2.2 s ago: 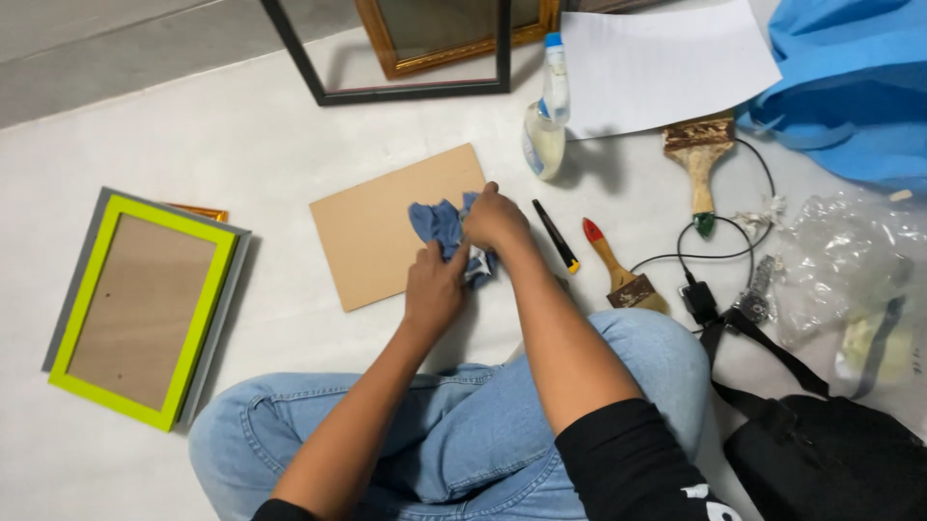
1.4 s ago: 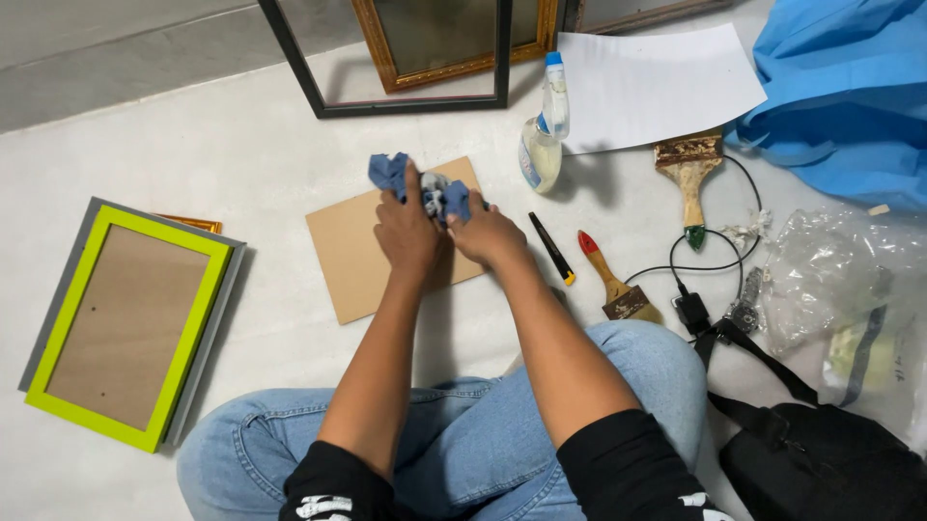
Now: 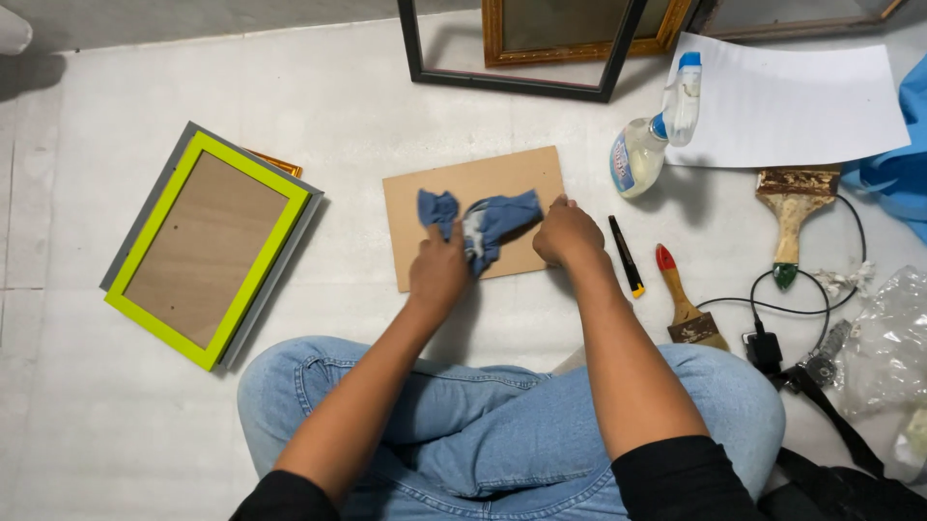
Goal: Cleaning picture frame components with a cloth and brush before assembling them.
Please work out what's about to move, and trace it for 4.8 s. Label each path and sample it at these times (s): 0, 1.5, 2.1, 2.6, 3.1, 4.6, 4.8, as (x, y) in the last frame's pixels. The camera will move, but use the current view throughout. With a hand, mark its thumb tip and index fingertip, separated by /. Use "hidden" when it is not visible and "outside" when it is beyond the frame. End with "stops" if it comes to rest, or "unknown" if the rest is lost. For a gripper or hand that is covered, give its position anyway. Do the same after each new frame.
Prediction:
blue and white cloth: (479, 224) (376, 200) (366, 221) (225, 167) (320, 134) (554, 235) (598, 216)
brown backing board: (475, 216) (483, 225) (494, 217) (454, 158) (494, 214) (485, 220) (488, 220)
left hand: (461, 256)/(457, 223) (383, 235)/(372, 209) (400, 243)/(399, 234) (286, 183)/(276, 170) (407, 181)/(403, 137) (479, 200)/(467, 184) (445, 186)/(426, 153)
right hand: (549, 234)/(565, 205) (546, 213)/(575, 202) (536, 204)/(549, 194) (508, 211)/(479, 200) (519, 292)/(485, 263) (622, 220)/(622, 219) (594, 219)/(599, 198)

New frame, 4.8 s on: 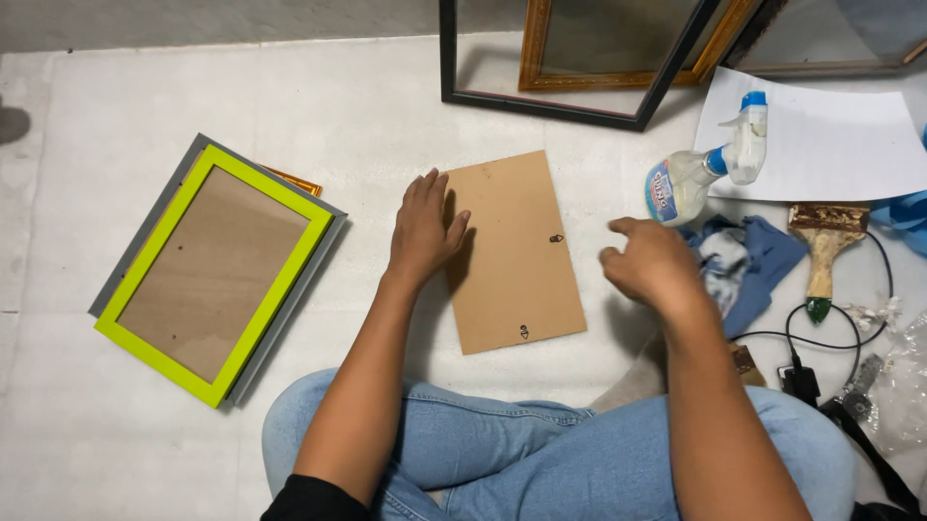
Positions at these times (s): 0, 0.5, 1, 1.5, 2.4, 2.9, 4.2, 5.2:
brown backing board: (507, 252) (501, 254) (499, 281) (500, 281) (496, 285) (449, 291) (329, 334) (447, 278)
black picture frame with pink edge: (565, 43) (565, 43) (565, 43) (565, 43) (565, 43) (565, 43) (521, 209) (583, 295)
left hand: (463, 214)/(443, 178) (482, 250)/(436, 180) (445, 193)/(429, 200) (470, 241)/(445, 191) (460, 202)/(429, 230) (364, 224)/(346, 270) (191, 232)/(263, 247) (296, 196)/(330, 238)
right hand: (614, 255)/(614, 233) (530, 286)/(559, 259) (550, 265)/(576, 248) (536, 281)/(561, 271) (537, 270)/(560, 261) (579, 96)/(599, 74) (536, 171)/(551, 161) (532, 201)/(528, 179)

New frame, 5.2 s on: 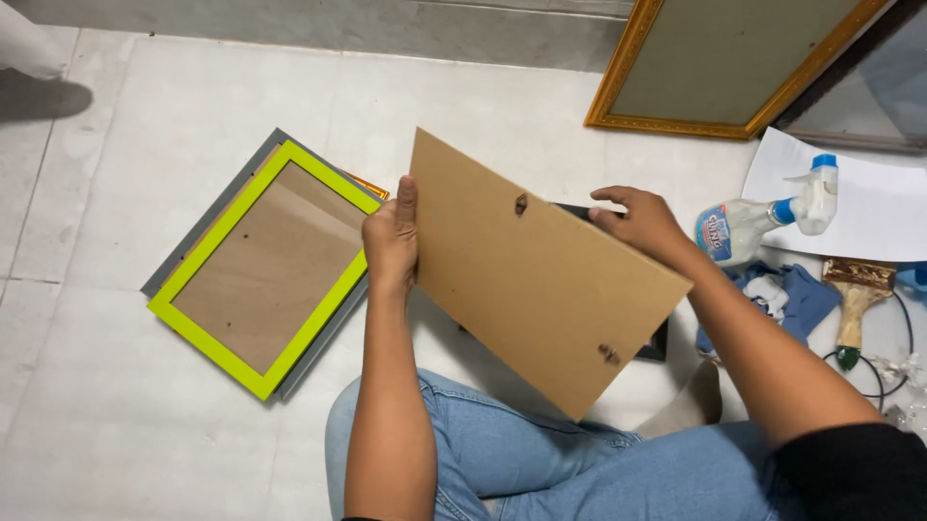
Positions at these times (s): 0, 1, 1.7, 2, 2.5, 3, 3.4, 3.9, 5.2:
brown backing board: (529, 275) (562, 271) (558, 274) (558, 276) (557, 279) (565, 281) (556, 281) (559, 278) (560, 302)
black picture frame with pink edge: (637, 311) (590, 266) stops
left hand: (406, 180)/(420, 224) (467, 264)/(467, 268) (466, 268)/(461, 269) (462, 266)/(453, 261) (465, 276)/(453, 267) (469, 276)/(455, 269) (470, 273)/(454, 269) (467, 270)/(453, 269) (531, 306)/(517, 234)
right hand: (600, 220)/(596, 200) (650, 274)/(654, 259) (641, 280)/(648, 257) (649, 284)/(649, 274) (641, 289)/(652, 293) (647, 293)/(660, 295) (651, 296)/(648, 292) (656, 287)/(649, 289) (654, 283)/(656, 291)

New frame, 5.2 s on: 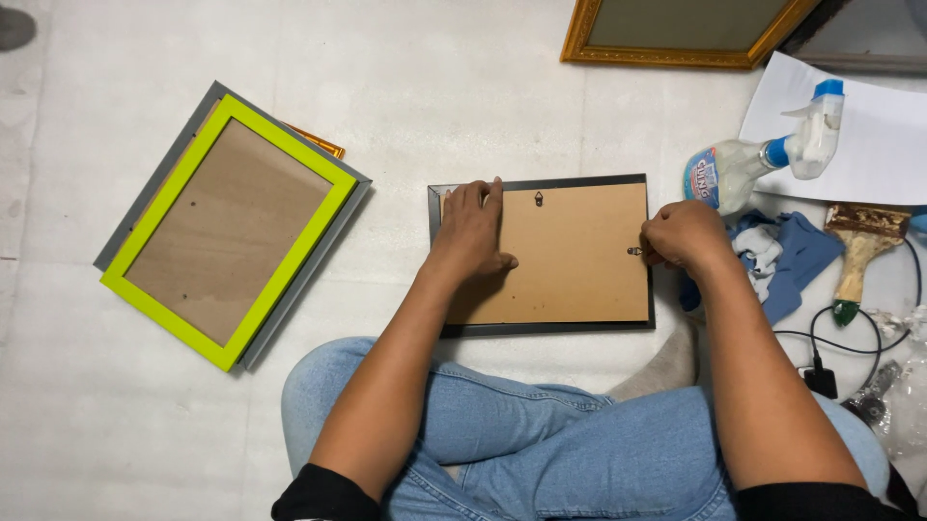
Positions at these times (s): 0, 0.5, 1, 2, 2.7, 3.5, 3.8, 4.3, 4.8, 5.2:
brown backing board: (545, 255) (552, 242) (357, 154) (240, 130) (253, 139) (525, 252) (539, 245) (533, 245) (532, 251) (531, 256)
black picture frame with pink edge: (540, 256) (540, 256) (539, 250) (545, 254) (541, 251) (530, 322) (530, 322) (530, 322) (534, 249) (532, 254)
left hand: (513, 261)/(496, 182) (519, 191)/(478, 200) (306, 114)/(356, 163) (346, 162)/(356, 168) (335, 159)/(344, 164) (499, 178)/(450, 210) (507, 190)/(457, 213) (438, 193)/(434, 194) (431, 209)/(433, 195) (428, 220)/(431, 203)
right hand: (649, 229)/(653, 237) (668, 214)/(662, 218) (629, 265)/(663, 259) (637, 256)/(672, 240) (546, 188)/(548, 180) (625, 208)/(636, 167) (622, 195)/(618, 177) (625, 204)/(620, 191) (631, 228)/(645, 164) (616, 240)/(622, 186)

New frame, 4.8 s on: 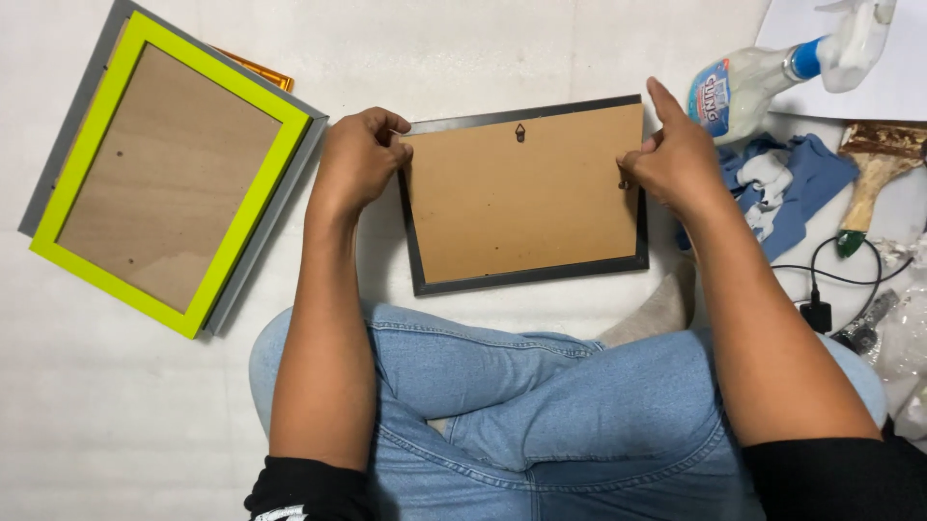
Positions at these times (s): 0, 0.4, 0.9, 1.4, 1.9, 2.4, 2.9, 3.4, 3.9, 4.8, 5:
left hand: (404, 151)/(406, 134) (403, 163)/(406, 143) (402, 171)/(386, 148) (402, 190)/(385, 188) (406, 203)/(390, 185) (405, 216)/(395, 223) (403, 216)/(394, 219) (402, 200)/(393, 204) (408, 198)/(395, 209) (411, 201)/(398, 193) (416, 207)/(398, 198)
right hand: (636, 163)/(656, 84) (618, 177)/(627, 111) (613, 185)/(625, 122) (610, 182)/(620, 121) (603, 191)/(634, 110) (612, 193)/(645, 112) (613, 191)/(645, 114) (608, 196)/(632, 122) (625, 181)/(630, 133) (631, 179)/(649, 160) (628, 204)/(653, 187)

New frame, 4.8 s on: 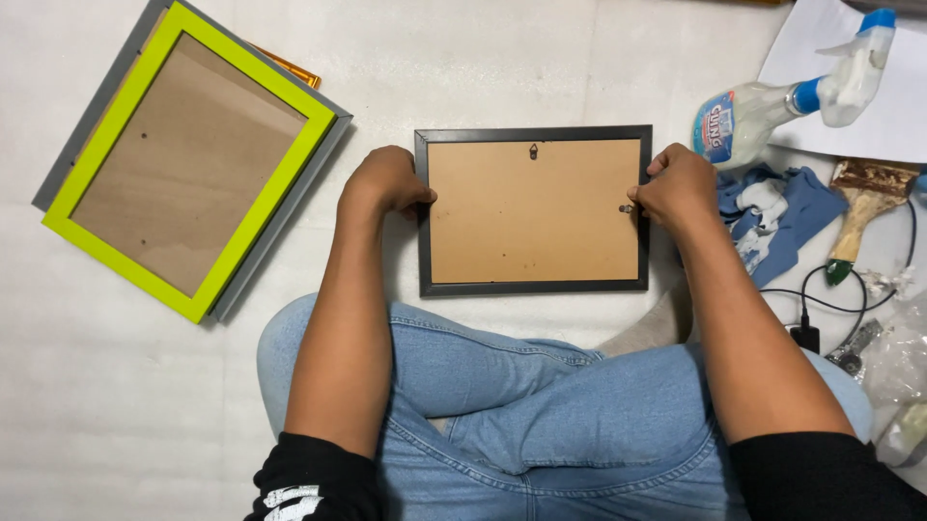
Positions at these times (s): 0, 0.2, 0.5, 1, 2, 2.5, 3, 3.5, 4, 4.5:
blue and white cloth: (772, 219) (772, 219) (772, 219) (772, 219) (769, 187) (619, 257) (533, 234) (555, 259) (445, 253) (467, 178)
black picture frame with pink edge: (533, 211) (531, 212) (539, 208) (535, 203) (532, 203) (532, 203) (532, 203) (532, 203) (551, 194) (552, 192)
left hand: (426, 203)/(412, 195) (431, 209)/(413, 199) (432, 219)/(416, 204) (439, 211)/(416, 176) (506, 270)/(461, 215) (606, 314)/(560, 195) (496, 190)/(516, 227) (531, 246)/(530, 228) (446, 180)/(421, 154) (434, 169)/(424, 146)
right hand: (634, 197)/(652, 181) (632, 220)/(656, 206) (632, 249)/(665, 200) (613, 261)/(657, 202) (868, 168)/(844, 168) (657, 181)/(633, 171) (531, 251)/(535, 203) (550, 221)/(564, 216) (480, 281)/(466, 251) (503, 196)/(499, 179)

